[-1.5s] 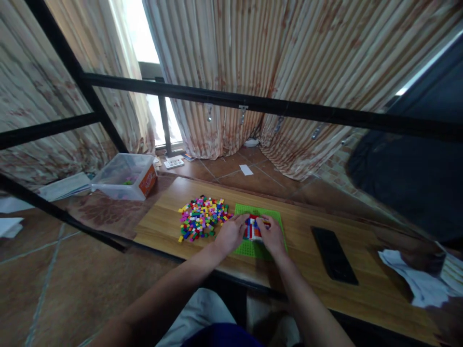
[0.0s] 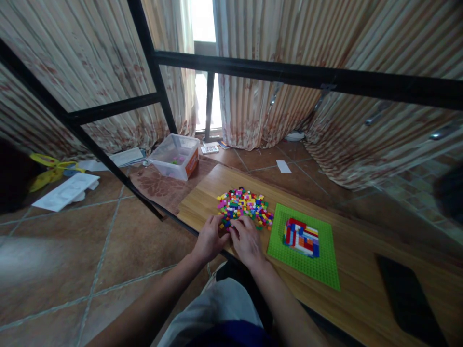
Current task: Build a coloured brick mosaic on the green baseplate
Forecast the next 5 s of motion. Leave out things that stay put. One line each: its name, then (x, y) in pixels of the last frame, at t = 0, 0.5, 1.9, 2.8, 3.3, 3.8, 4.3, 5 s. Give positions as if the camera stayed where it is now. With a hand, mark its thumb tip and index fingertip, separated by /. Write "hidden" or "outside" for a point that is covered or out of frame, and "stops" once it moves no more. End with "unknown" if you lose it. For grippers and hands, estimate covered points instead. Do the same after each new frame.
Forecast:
small white brick: hidden hidden (264, 247) (272, 253) (306, 231) (300, 226) stops
left hand: (227, 233)/(226, 218) (227, 232)/(226, 219) (262, 256)/(262, 256) (267, 254)/(269, 247) (248, 235)/(253, 234) stops
right hand: (232, 228)/(228, 225) (246, 228)/(240, 227) (265, 249)/(260, 248) (274, 254)/(267, 253) (310, 233)/(299, 231) (302, 225)/(295, 233) (299, 226)/(295, 230) (298, 225)/(297, 229)

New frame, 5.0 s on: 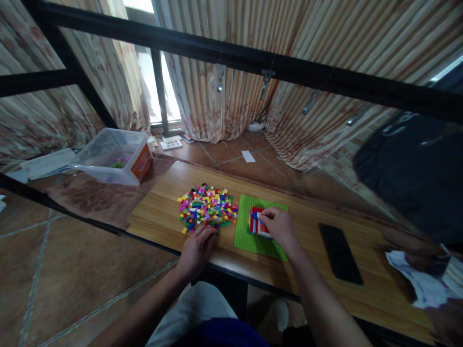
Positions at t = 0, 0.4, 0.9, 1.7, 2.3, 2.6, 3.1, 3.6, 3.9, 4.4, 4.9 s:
left hand: (214, 237)/(219, 235) (214, 237)/(219, 235) (214, 237)/(218, 235) (211, 237)/(215, 236) (215, 223)/(220, 217) (218, 217)/(220, 218) (216, 207)/(218, 208) (224, 212)/(220, 213) (220, 215)/(221, 213) stops
right hand: (259, 214)/(259, 218) (264, 212)/(263, 213) (260, 212)/(261, 214) (294, 241)/(292, 241) (297, 250)/(294, 249) stops

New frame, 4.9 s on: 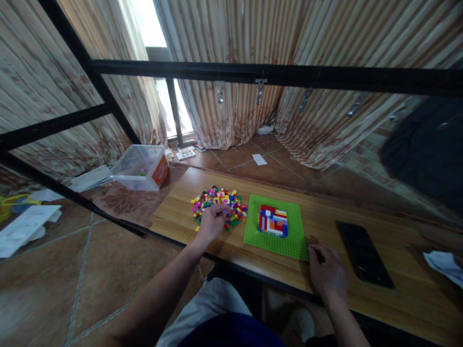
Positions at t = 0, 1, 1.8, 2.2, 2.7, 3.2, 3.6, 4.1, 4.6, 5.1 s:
left hand: (226, 213)/(231, 210) (228, 218)/(235, 212) (204, 207)/(209, 206) (203, 205)/(204, 205) (212, 207)/(212, 205) (218, 212)/(218, 213) (216, 211)/(215, 206) (213, 207)/(216, 203) (210, 204)/(214, 202) (213, 208)/(215, 200)

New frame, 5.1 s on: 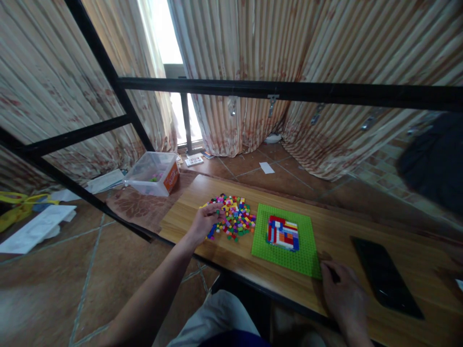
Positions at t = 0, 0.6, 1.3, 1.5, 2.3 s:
left hand: (222, 216)/(224, 208) (224, 215)/(227, 210) (228, 204)/(233, 201) (229, 206)/(234, 203) (238, 203)/(235, 202)

